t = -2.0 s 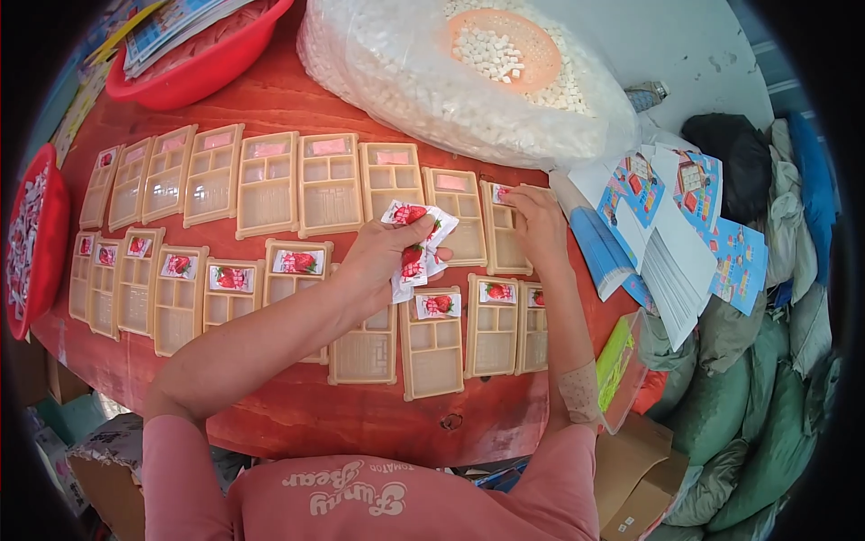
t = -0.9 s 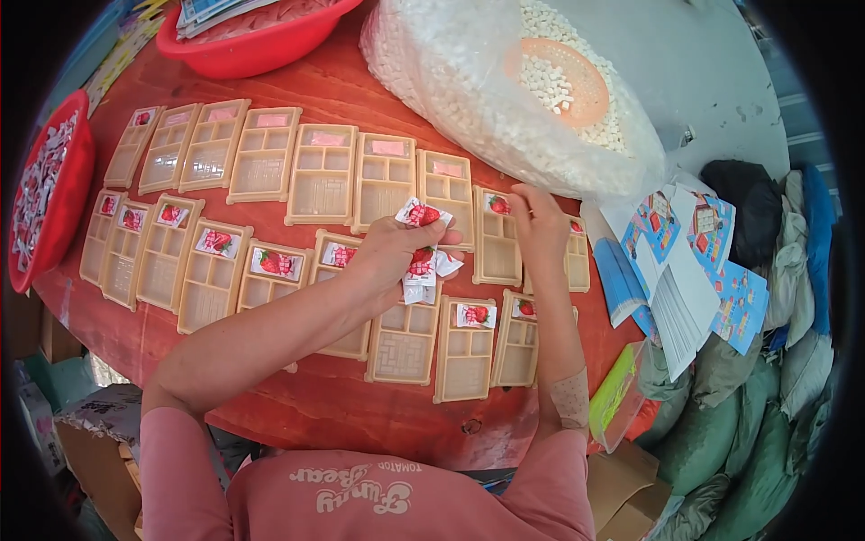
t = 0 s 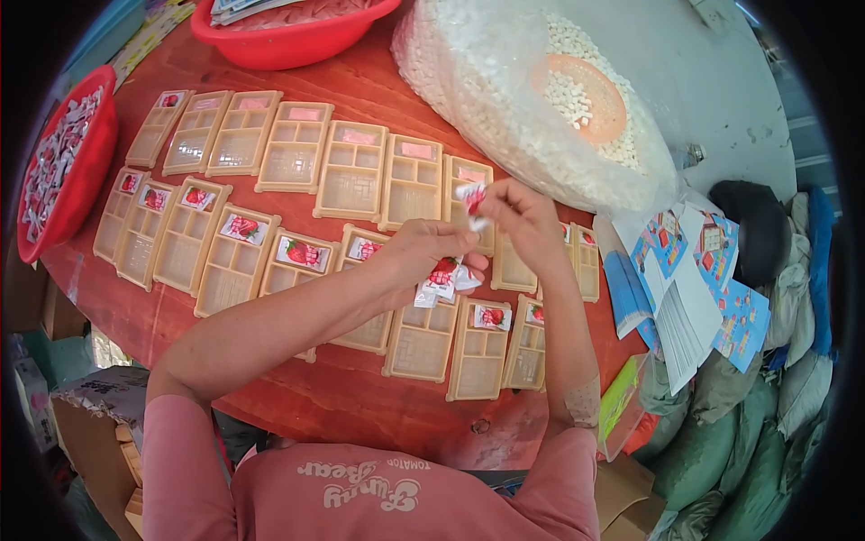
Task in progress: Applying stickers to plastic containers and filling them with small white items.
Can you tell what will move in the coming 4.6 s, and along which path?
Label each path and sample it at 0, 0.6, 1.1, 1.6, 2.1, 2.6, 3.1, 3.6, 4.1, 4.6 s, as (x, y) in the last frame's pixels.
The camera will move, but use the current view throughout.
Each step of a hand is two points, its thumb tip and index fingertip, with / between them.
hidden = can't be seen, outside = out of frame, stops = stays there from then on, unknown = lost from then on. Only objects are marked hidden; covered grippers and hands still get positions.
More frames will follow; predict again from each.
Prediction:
bunch of strawberry packets: (445, 277) (420, 228) (401, 215) (353, 207) (345, 205) (348, 193) hidden hidden hidden hidden
strawberry packet: (474, 204) (469, 172) stops
strawberry packet: hidden hidden (422, 201) (445, 135) (416, 146) stops
strawberry packet: hidden hidden hidden (350, 198) (341, 197) (343, 183) (366, 129) (331, 132) hidden hidden
strawberry packet: hidden hidden hidden hidden hidden (342, 217) (319, 211) (291, 195) (301, 106) (296, 107)
left hand: (472, 234)/(479, 248) (420, 208)/(426, 180) (411, 199)/(415, 158) (355, 174)/(364, 154) (345, 172)/(358, 155) (342, 156)/(355, 139) (309, 157)/(323, 141) (274, 138)/(283, 115) (202, 151)/(216, 131) (68, 144)/(69, 127)
right hand: (485, 202)/(483, 201) (483, 165)/(485, 153) (435, 202)/(432, 194) (456, 150)/(456, 140) (445, 153)/(427, 140) (381, 175)/(380, 163) (388, 122)/(385, 118) (304, 178)/(304, 177) (328, 114)/(321, 110) (324, 117)/(310, 106)

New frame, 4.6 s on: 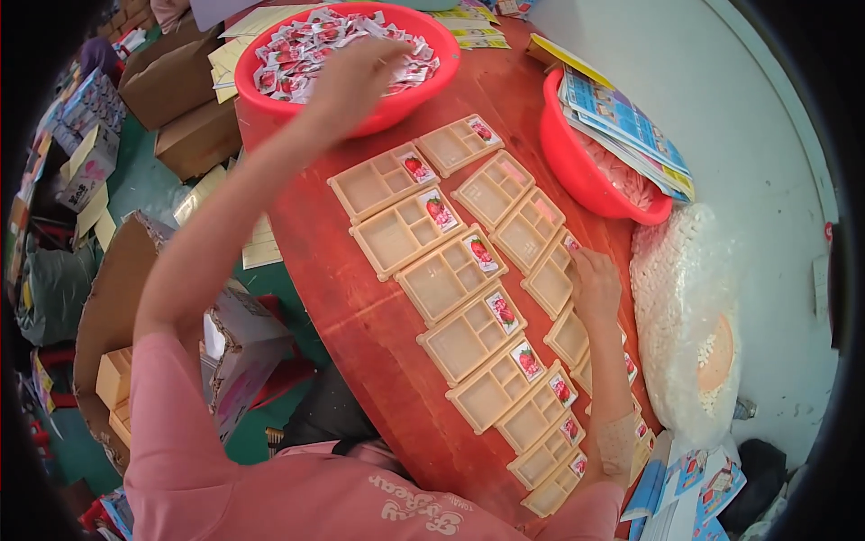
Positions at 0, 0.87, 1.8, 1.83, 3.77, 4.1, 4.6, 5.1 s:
peach plastic basket: (714, 356) (714, 356) (714, 356) (714, 356) (705, 334) (733, 332) (717, 312) (716, 321)
strawberry packet: hidden (400, 39) (490, 184) (491, 186) (514, 171) stops
left hand: (402, 71)/(409, 57) (399, 32)/(400, 40) (484, 173)/(486, 174) (485, 175)/(487, 175) (675, 297)/(667, 249) (684, 290)/(662, 241) (684, 271)/(663, 245) (681, 293)/(669, 270)
right hand: (580, 266)/(578, 251) (577, 247)/(572, 234) (554, 209)/(558, 212) (555, 209)/(559, 212) (711, 356)/(703, 350) (724, 330)/(743, 345) (711, 313)/(706, 309) (714, 336)/(704, 328)

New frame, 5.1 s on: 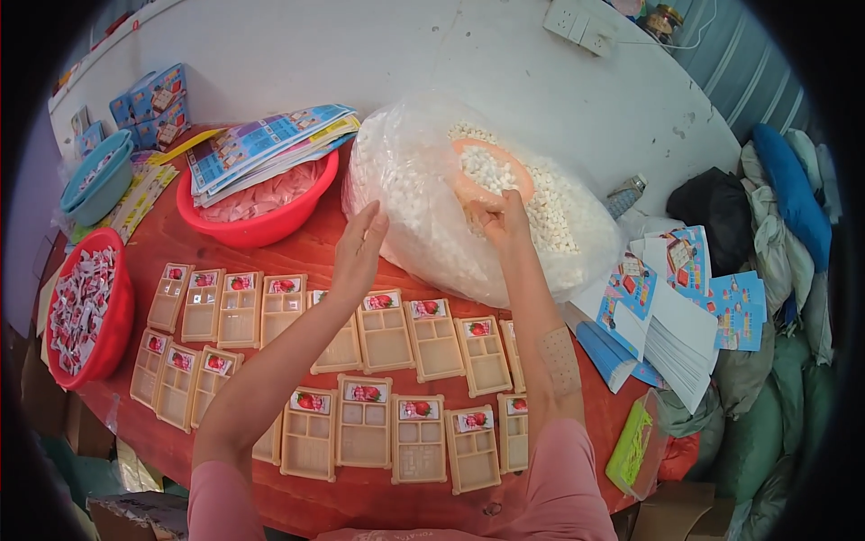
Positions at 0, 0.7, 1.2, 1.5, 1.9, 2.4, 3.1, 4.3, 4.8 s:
peach plastic basket: (491, 174) (338, 430) (271, 502) (238, 499) (209, 489) (200, 491) (198, 494) (208, 498) (206, 494)
handful of white marshmallows: hidden hidden hidden hidden (190, 497) (129, 382) (141, 386) (137, 393) (137, 393)
left hand: (377, 215)/(371, 205) (286, 434)/(306, 388) (217, 523)/(235, 481) (186, 526)/(206, 485) (167, 519)/(184, 481) (169, 535)/(179, 504) (171, 537)/(183, 508) (171, 525)/(181, 490) (164, 521)/(179, 488)
right hand: (501, 187)/(489, 191) (410, 399)/(416, 367) (267, 530)/(230, 515) (233, 523)/(200, 514) (193, 513)/(179, 505) (124, 381)/(129, 378) (141, 391)/(135, 380) (227, 533)/(185, 516) (170, 483)/(169, 483)

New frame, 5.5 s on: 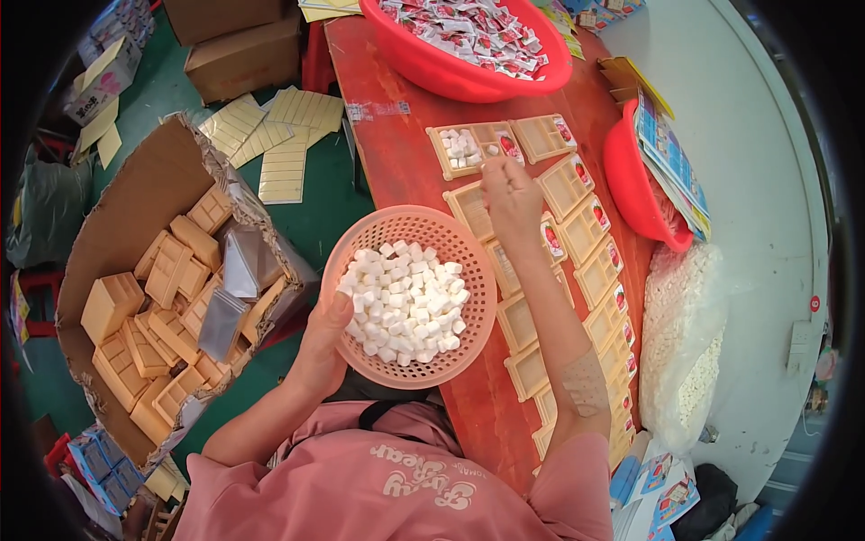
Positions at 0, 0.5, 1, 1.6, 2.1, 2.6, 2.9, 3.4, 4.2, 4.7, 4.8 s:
peach plastic basket: (408, 296) (397, 292) (406, 307) (417, 326) (451, 347) (440, 341) (407, 329) (404, 324) (468, 364) stops
handful of white marshmallows: (503, 184) (471, 201) (481, 209) stops
handful of white marshmallows: hidden hidden hidden hidden hidden (482, 332) (525, 250) (508, 258) (520, 264) stops
right hand: (489, 166)/(483, 172) (469, 201)/(464, 189) (486, 200)/(476, 182) (426, 332)/(431, 278) (414, 371)/(416, 332) (476, 290)/(459, 294) (510, 232)/(511, 229) (496, 253)/(503, 232) (428, 395)/(443, 327) (443, 379)/(443, 361) (444, 373)/(437, 355)

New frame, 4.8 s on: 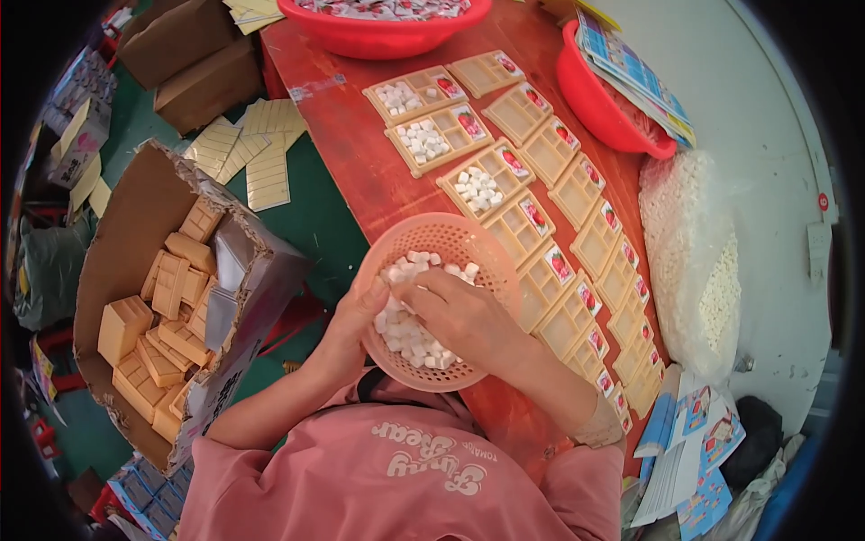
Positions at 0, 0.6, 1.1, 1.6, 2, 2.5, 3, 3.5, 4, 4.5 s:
peach plastic basket: (438, 302) (401, 300) (402, 301) (360, 281) (413, 293) (424, 316) (419, 304) (416, 310) (428, 315) (469, 334)
handful of white marshmallows: (419, 295) (497, 237) (497, 241) (503, 238) stops
left hand: (378, 279)/(407, 260) (328, 296)/(357, 270) (329, 298)/(356, 273) (278, 288)/(309, 265) (348, 285)/(368, 254) (363, 302)/(385, 275) (358, 294)/(385, 269) (348, 302)/(373, 277) (374, 300)/(396, 275) (424, 315)/(437, 291)
right hand: (419, 313)/(406, 292) (493, 237)/(493, 218) (509, 242)/(501, 221) (471, 263)/(466, 250) (469, 276)/(474, 253) (422, 312)/(417, 291) (503, 238)/(495, 227) (509, 240)/(505, 221) (519, 258)/(519, 247) (415, 341)/(429, 302)

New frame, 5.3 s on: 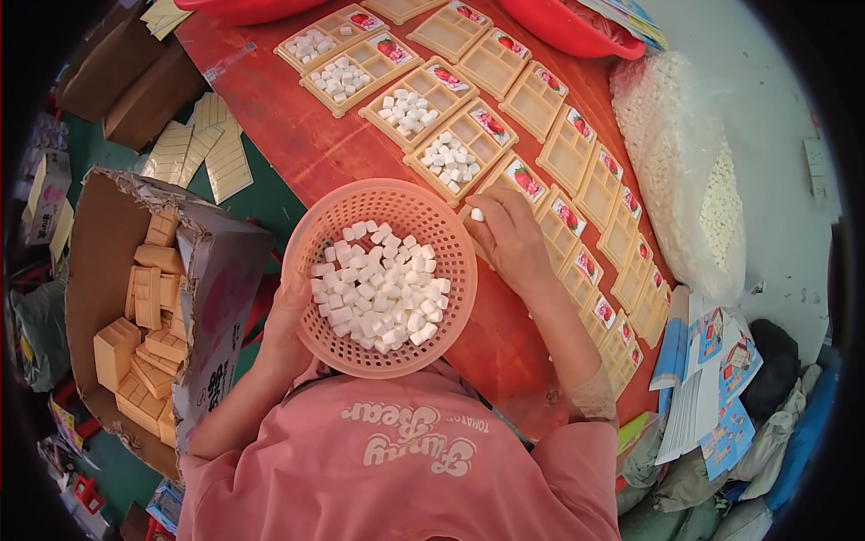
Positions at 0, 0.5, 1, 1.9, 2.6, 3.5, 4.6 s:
peach plastic basket: (380, 277) (378, 282) (385, 287) (371, 304) (449, 339) (458, 328) hidden
handful of white marshmallows: hidden hidden hidden hidden hidden (468, 315) (532, 255)
left hand: (296, 279)/(327, 247) (294, 284)/(328, 253) (298, 289)/(333, 258) (282, 303)/(316, 268) (399, 296)/(422, 279) (414, 289)/(429, 275) unknown
right hand: (473, 218)/(475, 199) (499, 213)/(491, 189) (507, 234)/(509, 222) (494, 229)/(496, 215) (405, 379)/(407, 328) (460, 334)/(452, 304) (529, 258)/(541, 239)

